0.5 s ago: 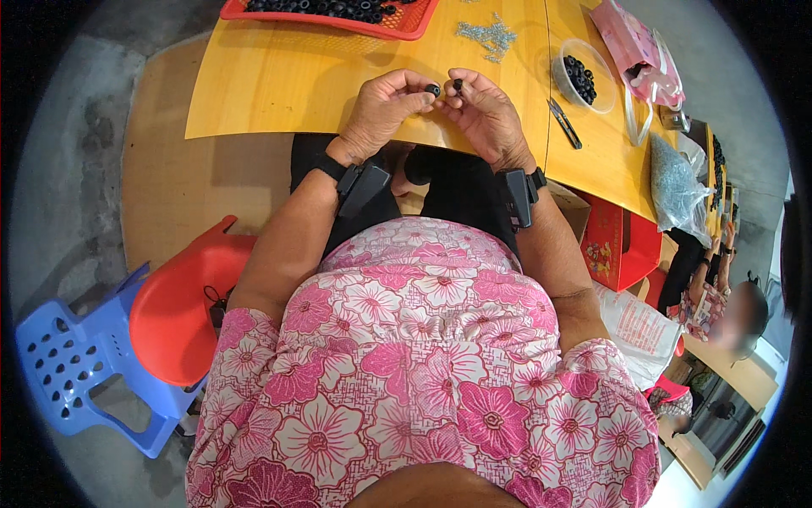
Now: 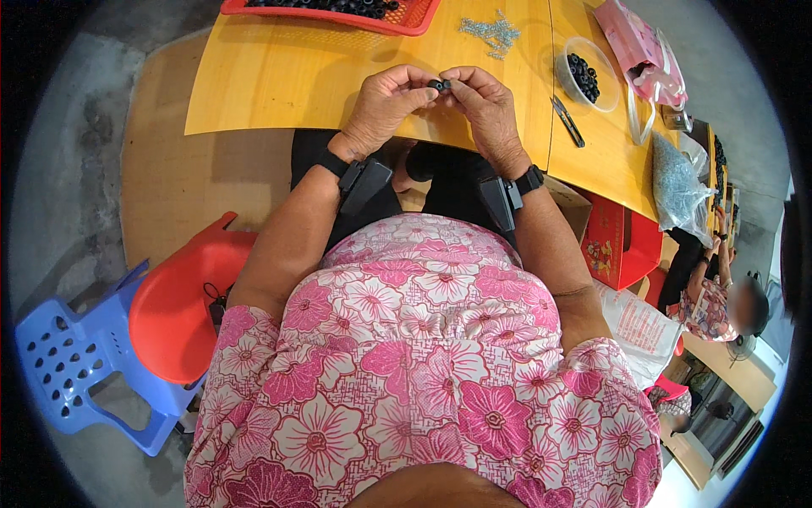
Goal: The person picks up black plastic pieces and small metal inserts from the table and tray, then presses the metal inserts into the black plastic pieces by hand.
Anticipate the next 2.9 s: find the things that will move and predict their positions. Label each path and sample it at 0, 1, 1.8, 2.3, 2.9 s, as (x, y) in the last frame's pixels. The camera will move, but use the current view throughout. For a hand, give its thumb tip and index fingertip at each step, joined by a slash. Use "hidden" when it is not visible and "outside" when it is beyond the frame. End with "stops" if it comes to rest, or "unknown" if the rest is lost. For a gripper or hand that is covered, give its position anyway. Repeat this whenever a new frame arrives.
right hand: (454, 83)/(442, 79) (443, 95)/(440, 79) (467, 86)/(458, 75) (464, 89)/(456, 80) (465, 89)/(456, 82)

